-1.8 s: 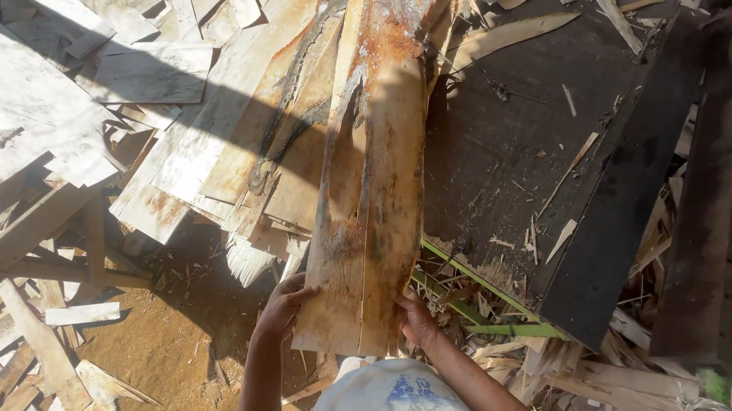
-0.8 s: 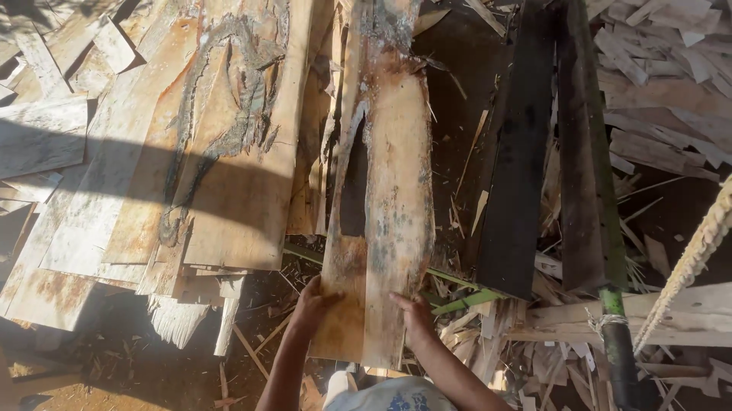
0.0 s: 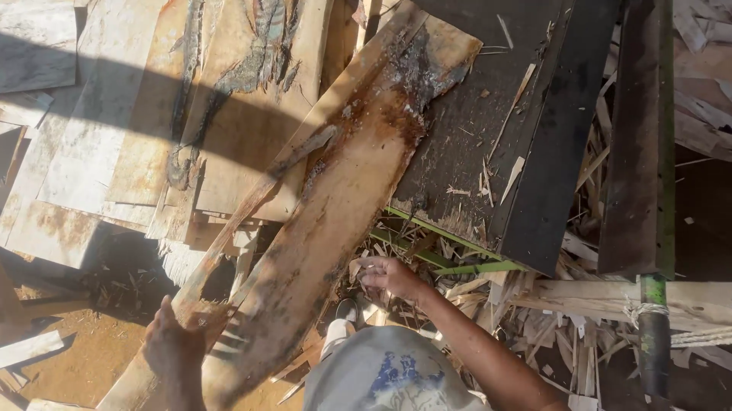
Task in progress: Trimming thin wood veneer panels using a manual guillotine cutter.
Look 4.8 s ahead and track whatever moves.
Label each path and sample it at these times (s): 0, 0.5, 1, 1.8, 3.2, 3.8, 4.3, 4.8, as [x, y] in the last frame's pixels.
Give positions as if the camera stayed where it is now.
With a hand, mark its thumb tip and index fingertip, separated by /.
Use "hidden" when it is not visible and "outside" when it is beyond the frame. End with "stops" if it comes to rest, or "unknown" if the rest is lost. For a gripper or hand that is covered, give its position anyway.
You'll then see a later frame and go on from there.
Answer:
long veneer panel with dark knot stain: [320, 223] [328, 213] [343, 188] [349, 175] [344, 182] [348, 191] [354, 190] [349, 193]
left hand: [196, 313]/[163, 297] [367, 192]/[345, 172] [366, 201]/[343, 183] [366, 201]/[345, 180] [368, 197]/[344, 175] [369, 202]/[343, 180] [379, 209]/[350, 188] [381, 245]/[358, 212]
right hand: [364, 282]/[358, 262] [415, 153]/[427, 142] [399, 128]/[413, 125] [421, 93]/[426, 90] [411, 148]/[422, 138] [407, 120]/[420, 102] [403, 132]/[407, 111] [402, 113]/[405, 103]

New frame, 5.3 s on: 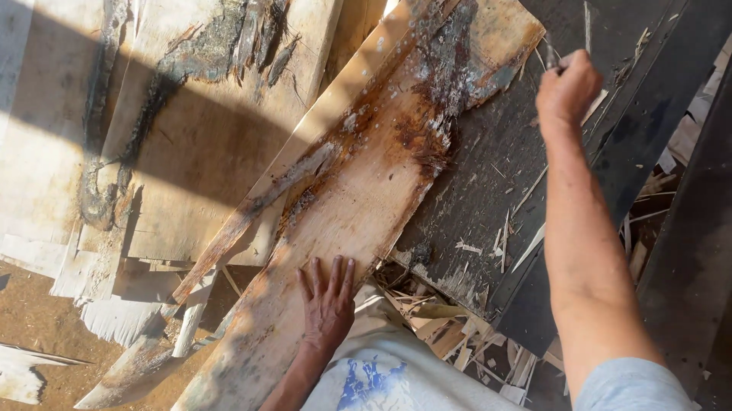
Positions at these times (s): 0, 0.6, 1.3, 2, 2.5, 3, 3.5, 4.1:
long veneer panel with dark knot stain: [332, 228] [341, 220] [437, 278] [445, 259] outside [578, 301] [566, 306] [589, 319]
left hand: [346, 294]/[349, 261] [291, 325]/[302, 272] [580, 114]/[574, 76] [368, 303]/[359, 293] outside [413, 373]/[408, 333] [422, 341]/[398, 313] [501, 381]/[486, 324]
right hand: [551, 73]/[556, 73] [339, 279]/[361, 226] [481, 382]/[497, 339] outside/[372, 391] outside outside/[470, 390] outside outside/[505, 408]

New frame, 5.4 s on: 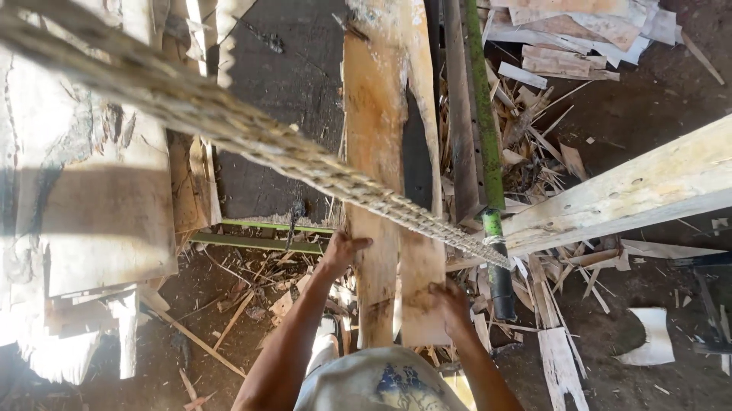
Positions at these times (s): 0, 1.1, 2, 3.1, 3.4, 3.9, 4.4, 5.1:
long veneer panel with dark knot stain: [375, 154] [392, 145] [404, 154] [404, 136] [395, 133] [387, 139] [382, 159] [399, 161]
green guillotine blade lever with black handle: [480, 108] [478, 96] [471, 107] [448, 132] [477, 119] [487, 112] [489, 104] [477, 105]
left hand: [367, 241]/[370, 237] [377, 259]/[367, 234] [388, 243]/[387, 234] [395, 207]/[384, 189] [380, 203]/[369, 187] [403, 252]/[378, 222] [376, 233]/[368, 205] [378, 263]/[374, 258]
right hand: [431, 283]/[435, 276] [481, 275]/[486, 250] [476, 274]/[481, 248] [440, 281]/[451, 270] [474, 270]/[485, 257] [479, 265]/[487, 258] [477, 268]/[488, 261] [471, 268]/[477, 255]

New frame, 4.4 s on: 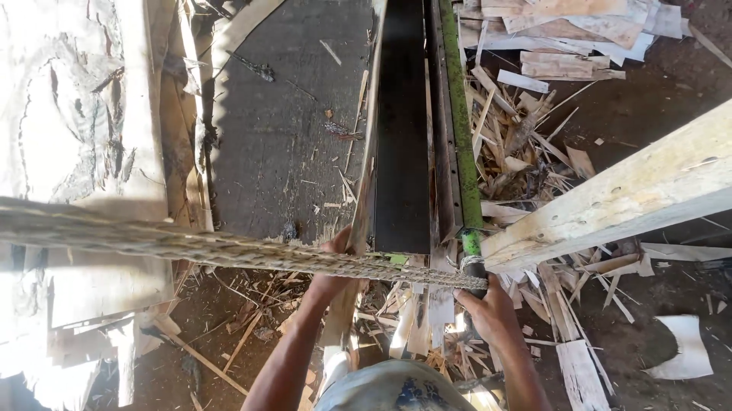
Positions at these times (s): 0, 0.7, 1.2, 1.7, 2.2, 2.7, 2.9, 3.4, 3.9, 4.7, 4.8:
long veneer panel with dark knot stain: [364, 183] [382, 183] [379, 181] [378, 186] [273, 225] [274, 247] [249, 277] [272, 297] [231, 186] [280, 180] [262, 185]
green guillotine blade lever with black handle: [461, 126] [444, 129] [434, 124] [432, 127] [428, 133] [431, 142] [431, 142] [431, 142] [440, 147] [455, 158] [438, 178]
left hand: [359, 256]/[352, 228] [364, 286]/[361, 280] [361, 296]/[350, 261] [357, 296]/[347, 262] [283, 282]/[284, 250] [241, 279]/[237, 257] [227, 280]/[223, 263] [217, 255]/[213, 246] [233, 208]/[232, 205] [270, 192]/[275, 195] [270, 200]/[274, 203]
right hand: [458, 292]/[471, 284] [448, 293]/[457, 279] [448, 295]/[456, 273] [445, 295]/[456, 271] [460, 293]/[462, 269] [411, 296]/[387, 271] [390, 248]/[388, 241] [413, 252]/[408, 247] [442, 288]/[452, 253] [464, 294]/[471, 273] [436, 309]/[450, 293]

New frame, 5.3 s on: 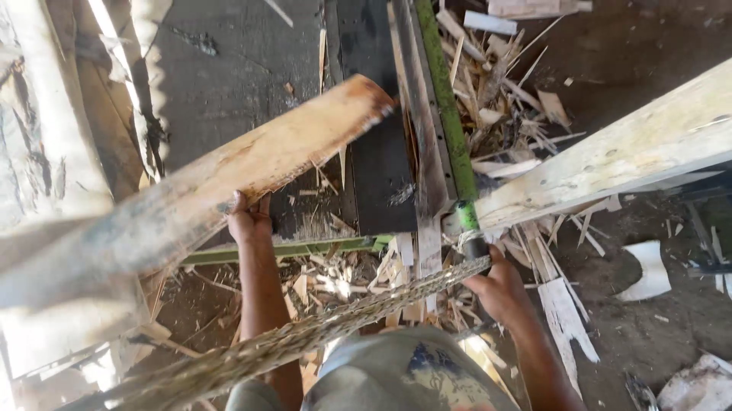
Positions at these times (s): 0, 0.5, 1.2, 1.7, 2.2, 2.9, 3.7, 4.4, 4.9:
long veneer panel with dark knot stain: [194, 200] [301, 171] [362, 157] [367, 141] [370, 145] [358, 137] [311, 165] [148, 267] outside
green guillotine blade lever with black handle: [446, 103] [428, 108] [423, 103] [428, 104] [431, 114] [419, 119] [419, 118] [439, 118] [451, 118]
left hand: [235, 190]/[243, 185] [290, 245]/[262, 235] [355, 245]/[345, 227] [362, 225]/[349, 198] [360, 209]/[348, 185] [351, 201]/[345, 183] [317, 230]/[316, 224] [237, 319]/[213, 303] [110, 315]/[90, 321]
right hand: [466, 277]/[475, 257] [441, 276]/[451, 259] [439, 277]/[449, 262] [446, 281]/[460, 251] [449, 276]/[463, 253] [431, 277]/[441, 259] [431, 277]/[440, 264] unknown

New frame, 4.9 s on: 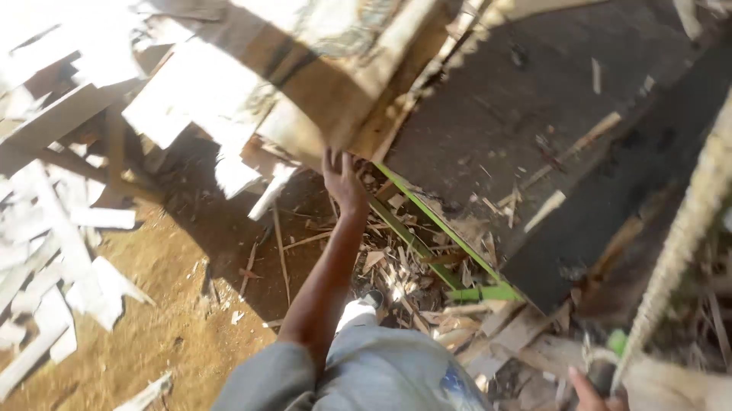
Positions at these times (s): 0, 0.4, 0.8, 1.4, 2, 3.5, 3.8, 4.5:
green guillotine blade lever with black handle: [681, 268] [646, 265] [621, 249] [621, 249] [637, 235] hidden [652, 227] [619, 237]
narrow veneer offcut strip with wide pale end: [521, 327] [521, 327] [521, 327] [504, 312] [523, 300] [647, 273] [603, 297] [589, 347]
left hand: [342, 156]/[323, 149] [458, 285]/[456, 280] [442, 296]/[443, 298] [495, 308]/[497, 303] [589, 410]/[577, 408] unknown
right hand: [574, 360]/[588, 361] [574, 361]/[584, 350] [482, 359]/[479, 352] [465, 344]/[460, 339] [489, 304]/[492, 304] [607, 285]/[609, 282] [607, 322]/[615, 316] [552, 344]/[555, 333]

